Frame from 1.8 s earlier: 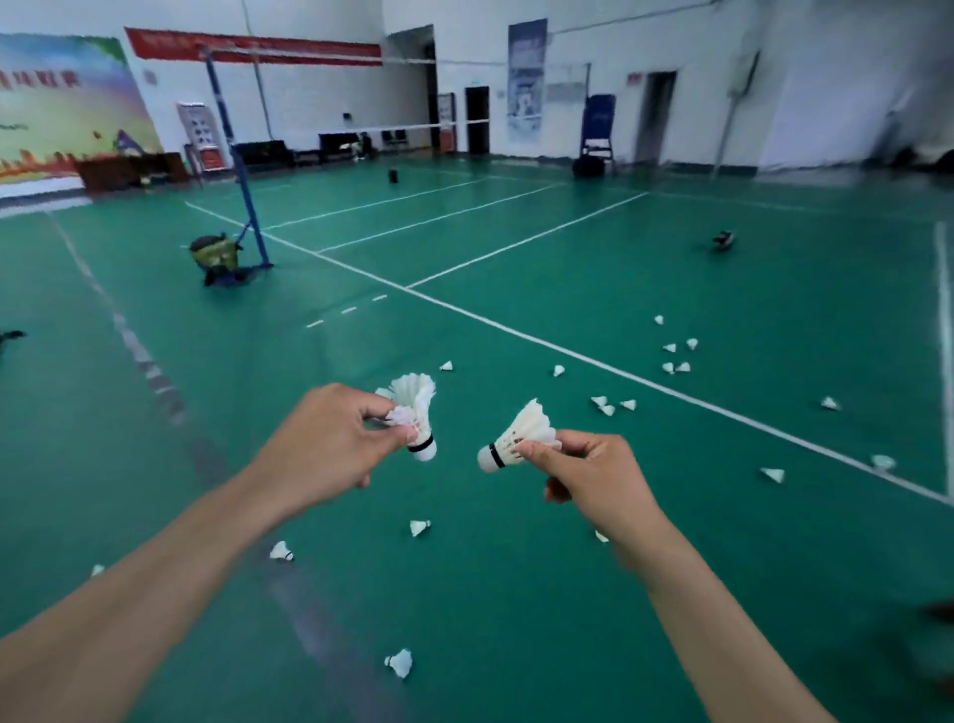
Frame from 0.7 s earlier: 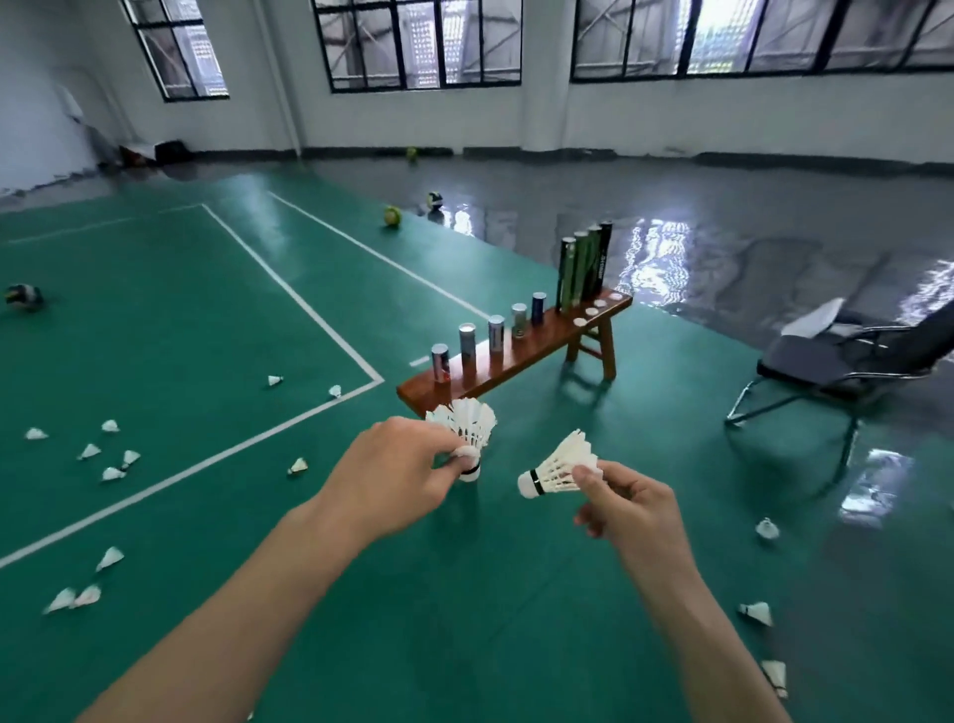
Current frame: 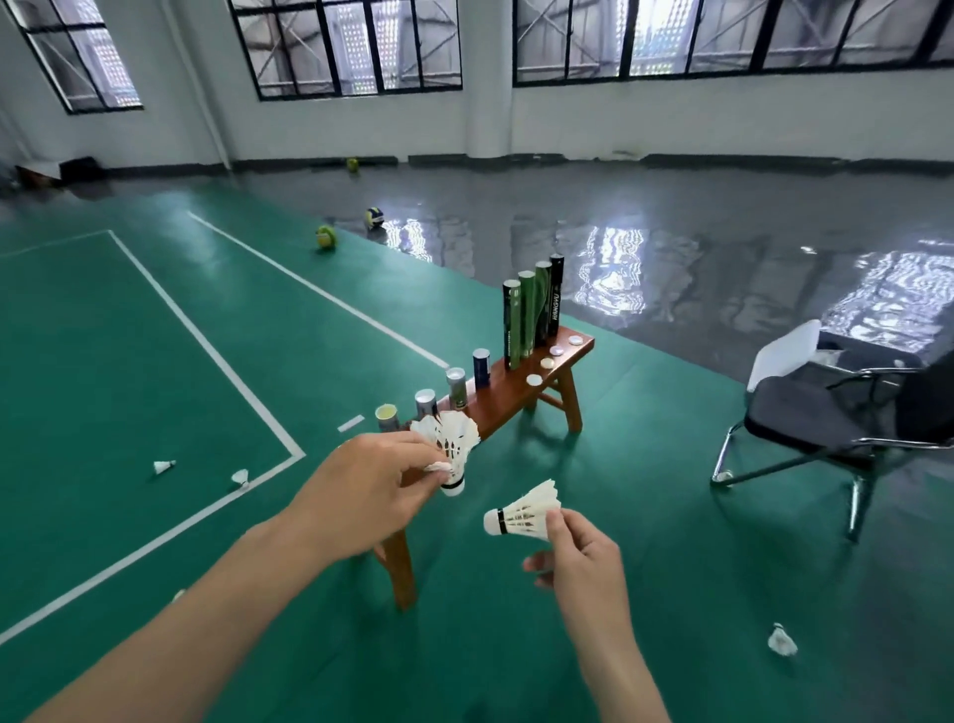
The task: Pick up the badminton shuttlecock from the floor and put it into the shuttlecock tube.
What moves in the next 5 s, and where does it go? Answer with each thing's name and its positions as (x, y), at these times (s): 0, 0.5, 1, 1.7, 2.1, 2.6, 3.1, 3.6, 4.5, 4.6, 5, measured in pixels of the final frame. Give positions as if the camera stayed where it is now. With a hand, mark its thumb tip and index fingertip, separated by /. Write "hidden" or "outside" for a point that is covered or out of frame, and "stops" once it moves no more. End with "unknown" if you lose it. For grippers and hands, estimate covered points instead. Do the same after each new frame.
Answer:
white feather shuttlecock: (450, 447) (506, 260) (516, 251) (510, 256) (513, 277) hidden hidden hidden hidden hidden hidden
cream feather shuttlecock: (525, 513) (540, 308) (554, 259) (550, 230) (543, 225) (532, 236) (520, 254) (513, 286) hidden hidden hidden
left hand: (445, 475)/(451, 476) (501, 271)/(506, 273) (515, 257)/(510, 265) (512, 259)/(516, 263) (512, 283)/(511, 284) (519, 292)/(513, 297) (518, 280)/(519, 278) (507, 275)/(510, 282) (491, 262)/(488, 261) (480, 262)/(474, 260) (463, 299)/(423, 293)
right hand: (549, 514)/(524, 516) (548, 320)/(536, 310) (558, 266)/(552, 260) (555, 235)/(550, 228) (549, 228)/(544, 227) (537, 240)/(533, 235) (526, 256)/(521, 258) (517, 288)/(518, 294) (504, 266)/(497, 264) (495, 260)/(484, 258) (480, 258)/(438, 261)

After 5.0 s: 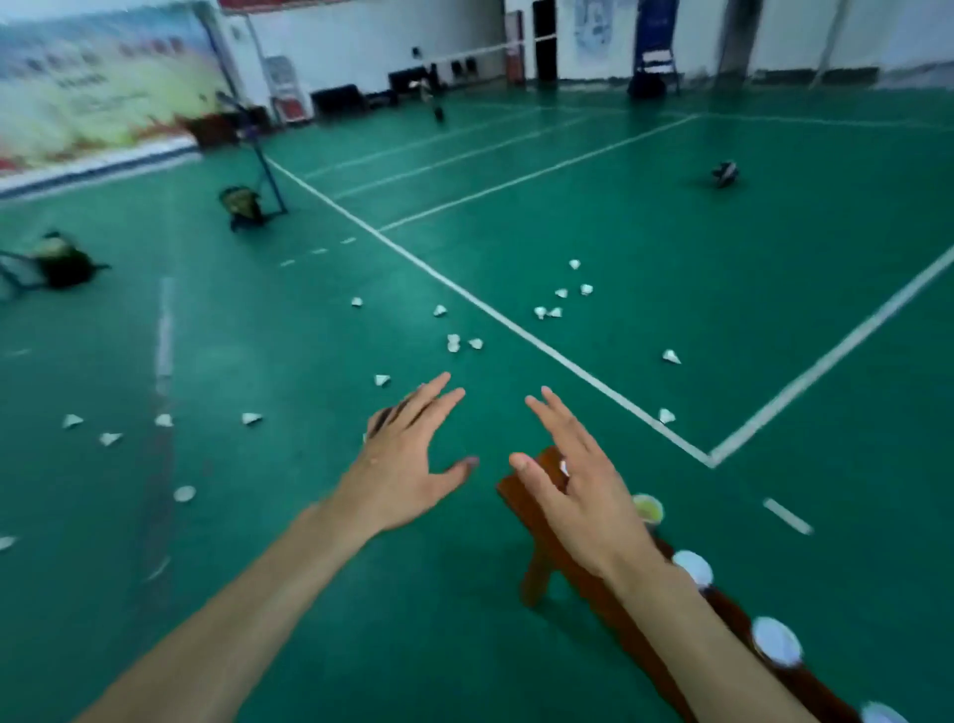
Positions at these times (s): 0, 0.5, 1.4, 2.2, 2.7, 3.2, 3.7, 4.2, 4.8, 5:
cream feather shuttlecock: hidden (19, 531) (19, 531) (19, 531) (19, 531) (19, 531) (19, 531) (16, 546) outside outside
left hand: (471, 462)/(457, 392) outside outside outside outside outside outside outside outside outside
right hand: (514, 462)/(524, 397) (43, 474)/(45, 439) outside outside outside outside (18, 506)/(24, 511) (14, 541)/(28, 533) outside outside

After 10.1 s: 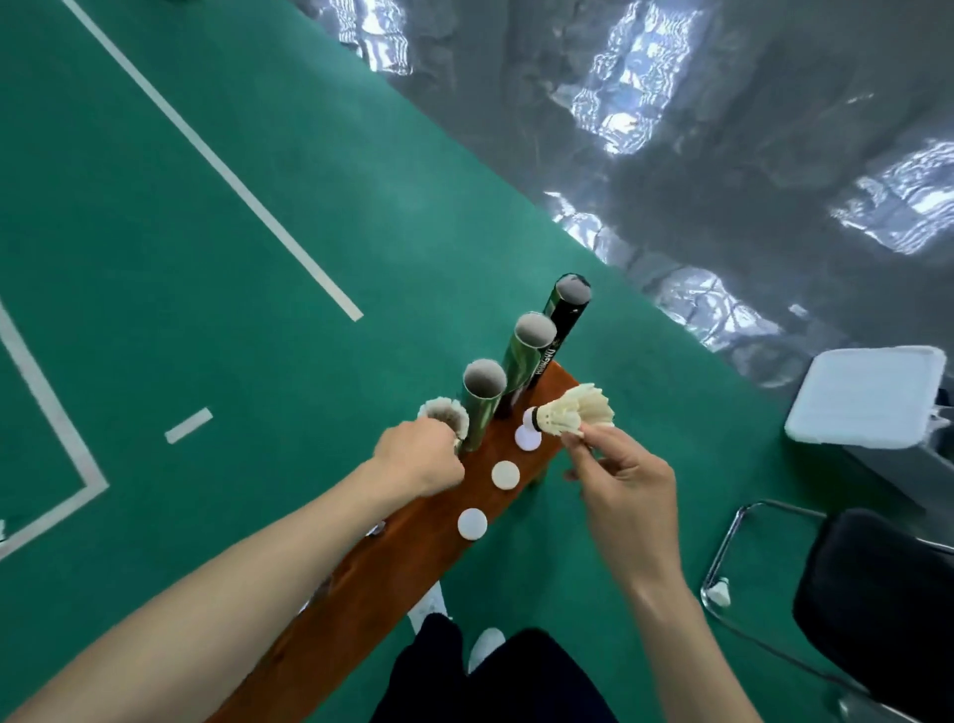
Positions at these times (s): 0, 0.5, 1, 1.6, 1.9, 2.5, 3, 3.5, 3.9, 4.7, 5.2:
cream feather shuttlecock: (571, 411) (529, 356) (458, 389) (431, 420) hidden hidden hidden hidden hidden hidden hidden
left hand: (442, 466)/(443, 465) (442, 464)/(440, 457) (397, 457)/(398, 427) (384, 547)/(387, 511) (330, 576)/(316, 530) unknown
right hand: (569, 440)/(560, 426) (536, 386)/(526, 370) (468, 411)/(453, 408) (444, 443)/(439, 440) (421, 466)/(447, 447) unknown

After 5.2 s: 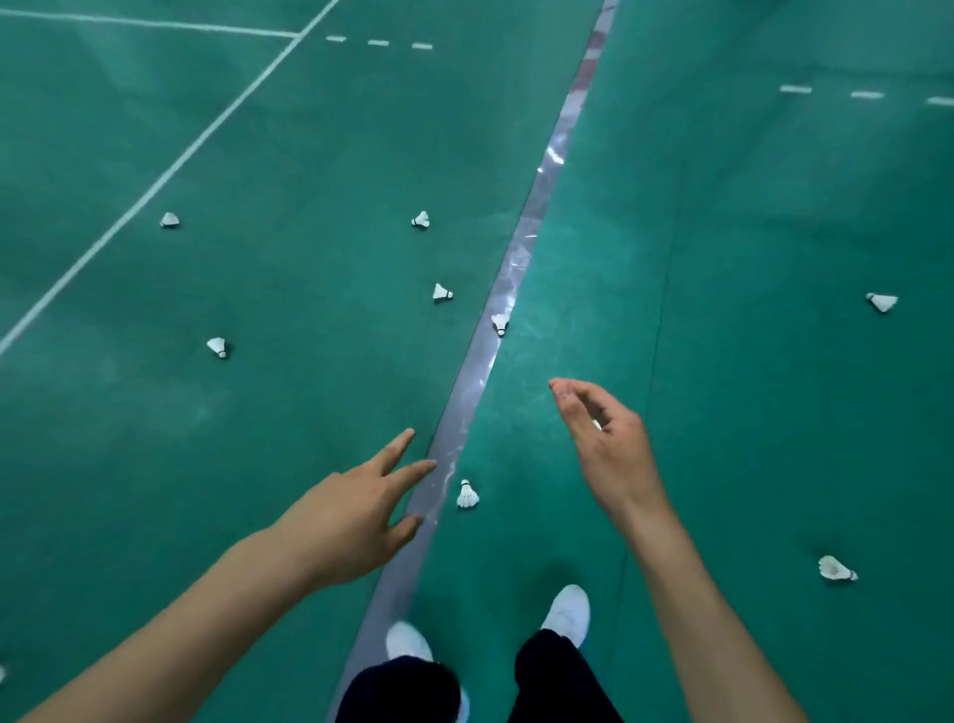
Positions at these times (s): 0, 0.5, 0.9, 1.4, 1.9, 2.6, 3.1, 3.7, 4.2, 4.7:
white shuttlecock with split feathers: (468, 495) (468, 495) (474, 494) (485, 476) (499, 453) (531, 330) outside outside hidden hidden
cream feather shuttlecock: (591, 431) (591, 431) (591, 431) (588, 429) (555, 424) (576, 334) (823, 9) outside hidden hidden
left hand: (424, 517)/(436, 457) (461, 473)/(477, 478) (465, 488)/(472, 495) (477, 473)/(480, 474) (494, 456)/(492, 454) (520, 335)/(521, 332) (695, 9)/outside outside unknown
right hand: (555, 394)/(545, 394) (529, 418)/(532, 417) (542, 431)/(544, 422) (589, 439)/(591, 434) (555, 429)/(557, 427) (582, 343)/(583, 337) (825, 18)/(825, 33) outside unknown

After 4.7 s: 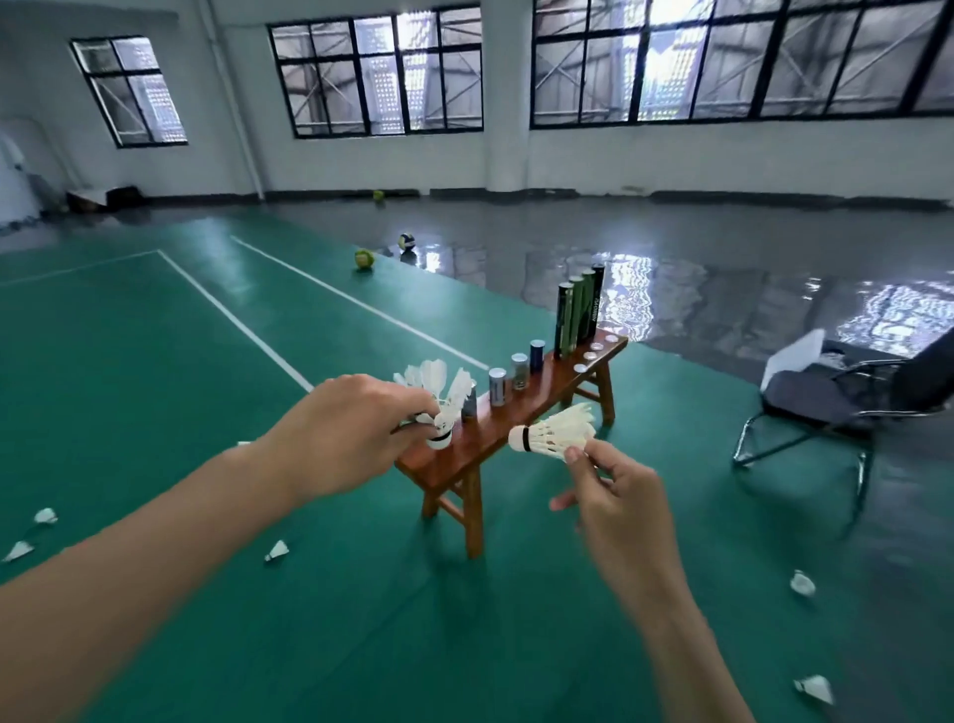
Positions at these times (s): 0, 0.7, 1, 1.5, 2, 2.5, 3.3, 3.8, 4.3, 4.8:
white shuttlecock with split feathers: (437, 401) (510, 259) (567, 252) (570, 237) (563, 253) (564, 263) (561, 284) hidden hidden hidden
cream feather shuttlecock: (555, 434) (555, 272) (611, 252) (626, 227) (606, 215) (578, 225) (584, 234) (583, 235) (566, 270) (557, 280)
left hand: (430, 432)/(425, 423) (506, 268)/(504, 276) (561, 262)/(567, 263) (564, 243)/(570, 244) (560, 257)/(561, 259) (565, 264)/(567, 266) (569, 290)/(567, 291) (567, 286)/(568, 287) (555, 276)/(555, 279) (563, 276)/(563, 280)
right hand: (568, 453)/(547, 453) (559, 296)/(555, 300) (610, 272)/(602, 266) (627, 239)/(623, 232) (610, 226)/(606, 220) (581, 232)/(578, 233) (587, 243)/(585, 244) (585, 244)/(587, 248) (565, 280)/(567, 286) (559, 290)/(560, 294)

